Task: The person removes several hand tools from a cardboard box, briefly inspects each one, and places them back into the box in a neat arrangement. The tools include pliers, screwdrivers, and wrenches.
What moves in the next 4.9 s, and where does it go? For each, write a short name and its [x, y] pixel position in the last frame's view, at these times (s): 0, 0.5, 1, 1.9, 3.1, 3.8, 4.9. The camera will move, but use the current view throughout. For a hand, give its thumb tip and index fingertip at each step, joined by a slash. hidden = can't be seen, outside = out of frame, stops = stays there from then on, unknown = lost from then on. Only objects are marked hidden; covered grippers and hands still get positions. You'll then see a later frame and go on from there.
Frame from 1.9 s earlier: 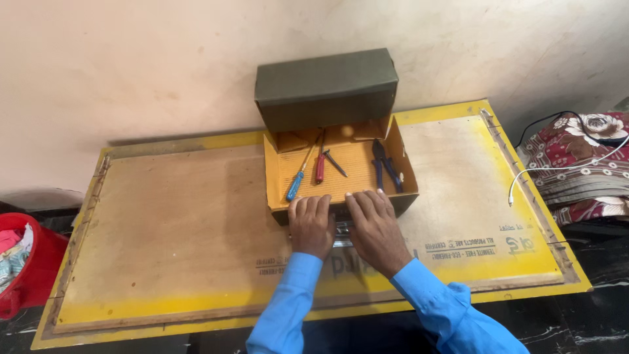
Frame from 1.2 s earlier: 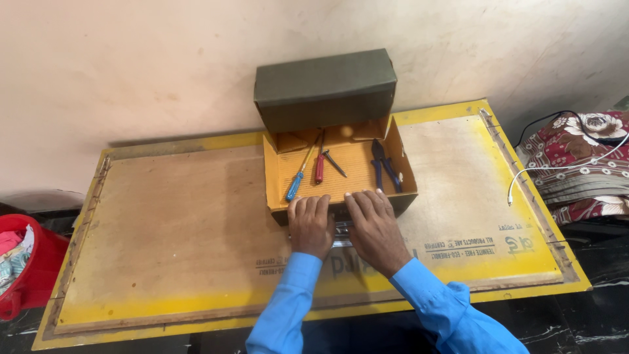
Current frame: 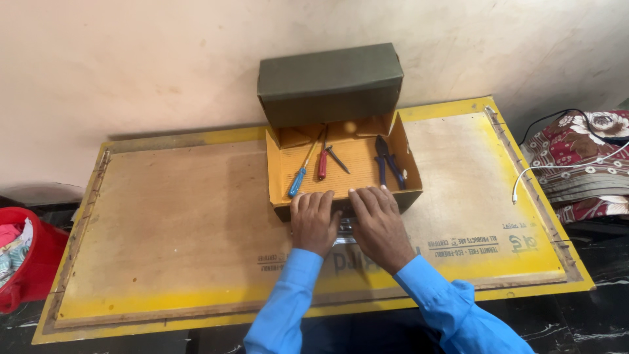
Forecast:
blue-handled cutting pliers: [386, 159] [386, 159] [376, 148] [365, 152] [341, 208] [335, 231] [330, 230]
left hand: [339, 212]/[331, 193] [343, 195]/[329, 198] [345, 176]/[330, 192] [341, 179]/[329, 187] [319, 205]/[307, 183] [317, 242]/[312, 225] [318, 239]/[311, 223]
right hand: [360, 221]/[354, 190] [352, 197]/[364, 189] [368, 174]/[379, 167] [359, 166]/[378, 151] [352, 226]/[351, 206] [344, 243]/[345, 229] [339, 235]/[340, 226]

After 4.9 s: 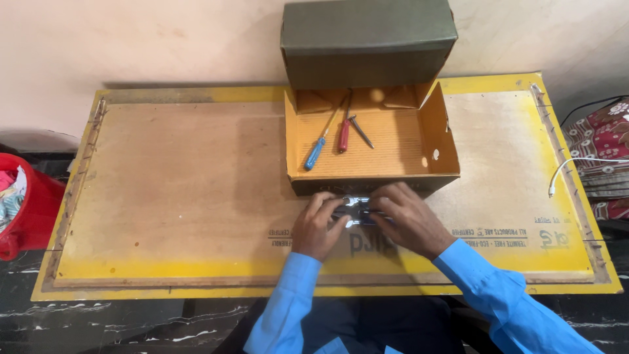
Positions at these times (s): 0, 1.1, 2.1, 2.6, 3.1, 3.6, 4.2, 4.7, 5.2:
blue-handled cutting pliers: [364, 211] [380, 208] stops
large dark metal nail: [362, 132] [360, 125] [375, 121] [384, 168] [372, 201] [368, 203] [368, 201] hidden hidden
left hand: [348, 220]/[341, 202] [357, 153]/[349, 160] [355, 151]/[348, 158] [358, 171]/[343, 144] [357, 205]/[353, 191] [351, 204]/[344, 193] [349, 202]/[342, 193] [367, 176]/[366, 172] [355, 148]/[357, 145]
right hand: [374, 218]/[376, 208] [368, 136]/[376, 137] [385, 125]/[389, 132] [409, 183]/[413, 183] [392, 207]/[397, 203] [387, 204]/[393, 202] [391, 200]/[392, 195] [388, 169]/[390, 165] [353, 158]/[345, 135]

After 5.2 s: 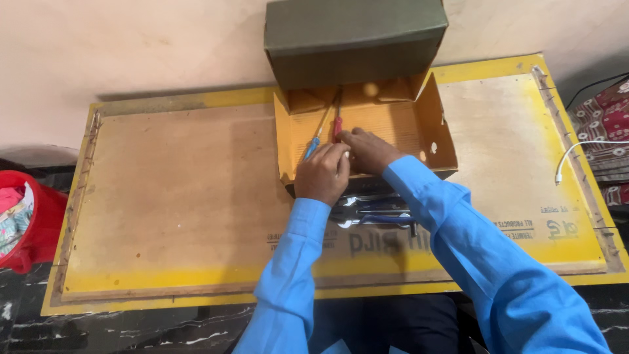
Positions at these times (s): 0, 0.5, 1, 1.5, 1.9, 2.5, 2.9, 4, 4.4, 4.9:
red-handled screwdriver: [338, 121] [343, 119] [357, 126] [383, 157] [377, 228] [374, 234] stops
left hand: [343, 153]/[345, 149] [343, 154]/[344, 151] [341, 154]/[342, 151] [335, 164]/[307, 133] [339, 225]/[335, 216] [336, 237]/[334, 233] [334, 235]/[333, 231] [444, 327]/[443, 323] [442, 312]/[443, 305] [354, 188]/[355, 174]
right hand: [345, 161]/[336, 138] [350, 150]/[348, 128] [357, 126]/[373, 129] [399, 168]/[395, 161] [389, 238]/[386, 227] [382, 244]/[386, 232] [383, 246]/[382, 232] [373, 210]/[377, 199] [342, 169]/[345, 155] [314, 172]/[306, 157]

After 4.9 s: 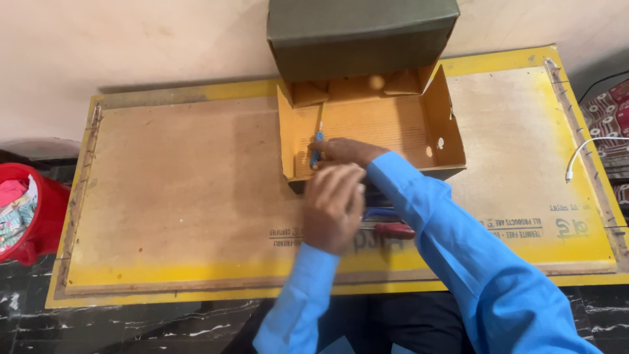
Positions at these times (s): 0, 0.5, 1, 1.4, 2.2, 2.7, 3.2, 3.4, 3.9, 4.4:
blue-handled cutting pliers: [379, 211] [379, 211] [379, 211] [379, 211] [379, 211] [379, 211] [379, 211] [379, 211] [370, 228] [366, 227]
blue-handled screwdriver: [318, 137] [330, 132] [358, 124] [395, 133] [403, 209] [396, 209] [388, 210] [384, 211] [384, 217] [386, 217]
left hand: [360, 184]/[361, 170] [337, 177]/[335, 171] [337, 177]/[335, 172] [336, 176]/[335, 170] [331, 206]/[332, 199] [329, 209]/[329, 204] [329, 213]/[328, 207] [329, 216]/[329, 208] [329, 220]/[330, 211] [330, 221]/[331, 210]
right hand: [319, 166]/[310, 151] [335, 145]/[341, 134] [358, 127]/[371, 134] [400, 141]/[412, 147] [414, 220]/[415, 203] [408, 222]/[409, 202] [389, 246]/[394, 197] [388, 254]/[387, 194] [383, 244]/[386, 203] [382, 237]/[392, 209]

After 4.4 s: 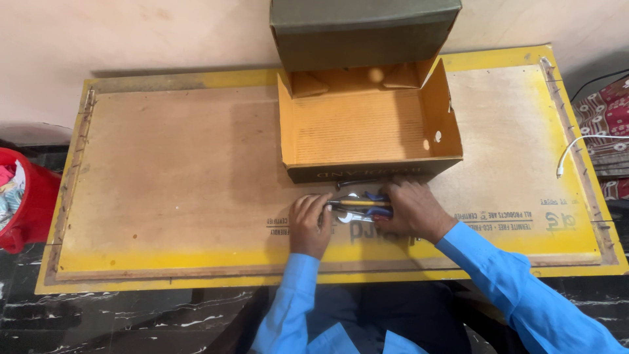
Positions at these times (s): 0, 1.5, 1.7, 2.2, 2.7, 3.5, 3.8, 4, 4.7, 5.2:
blue-handled cutting pliers: [366, 208] [345, 205] [345, 206] [347, 206] [348, 199] [341, 208] [350, 206] stops
red-handled screwdriver: [375, 218] hidden hidden hidden hidden hidden [368, 210] [372, 210] [372, 210] [367, 208]
blue-handled screwdriver: [383, 204] [417, 197] [417, 200] [416, 198] [421, 190] [420, 183] [429, 181] [435, 177] [425, 181] [422, 180]
metal T-handle socket wrench: hidden [407, 183] [407, 184] [409, 185] [328, 190] [405, 196] [389, 197] [379, 197] [344, 199] [344, 199]
left hand: [327, 207]/[329, 196] [322, 210]/[313, 193] [324, 209]/[321, 195] [324, 209]/[322, 195] [326, 209]/[318, 190] stops
right hand: [378, 223]/[388, 196] [371, 206]/[364, 176] [366, 213]/[364, 180] [362, 217]/[363, 194] [367, 195]/[369, 186] [351, 223]/[355, 183] [379, 195]/[382, 178] [408, 196]/[406, 181] [432, 191]/[437, 173] [371, 226]/[379, 187]

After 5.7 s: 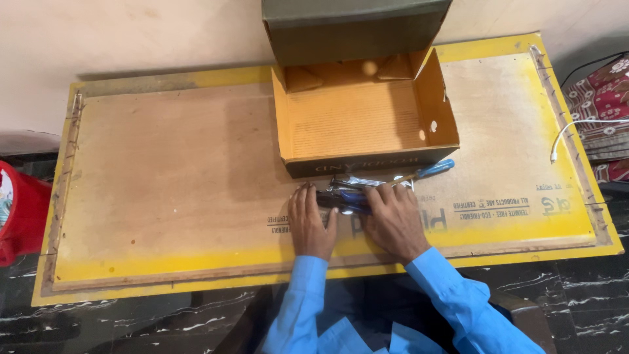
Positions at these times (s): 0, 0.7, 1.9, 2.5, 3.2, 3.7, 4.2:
blue-handled cutting pliers: [353, 200] [346, 210] [361, 214] [371, 243] [369, 244] [363, 244] [371, 243]
left hand: [336, 209]/[311, 184] [335, 216]/[312, 184] [327, 212]/[308, 188] [343, 216]/[379, 216] [345, 216]/[375, 223] [359, 222]/[353, 211] [341, 218]/[360, 213]
right hand: [366, 215]/[369, 190] [358, 225]/[362, 213] [363, 239]/[362, 231] [386, 234]/[344, 241] [388, 238]/[350, 244] [364, 260]/[350, 250] [391, 250]/[346, 247]

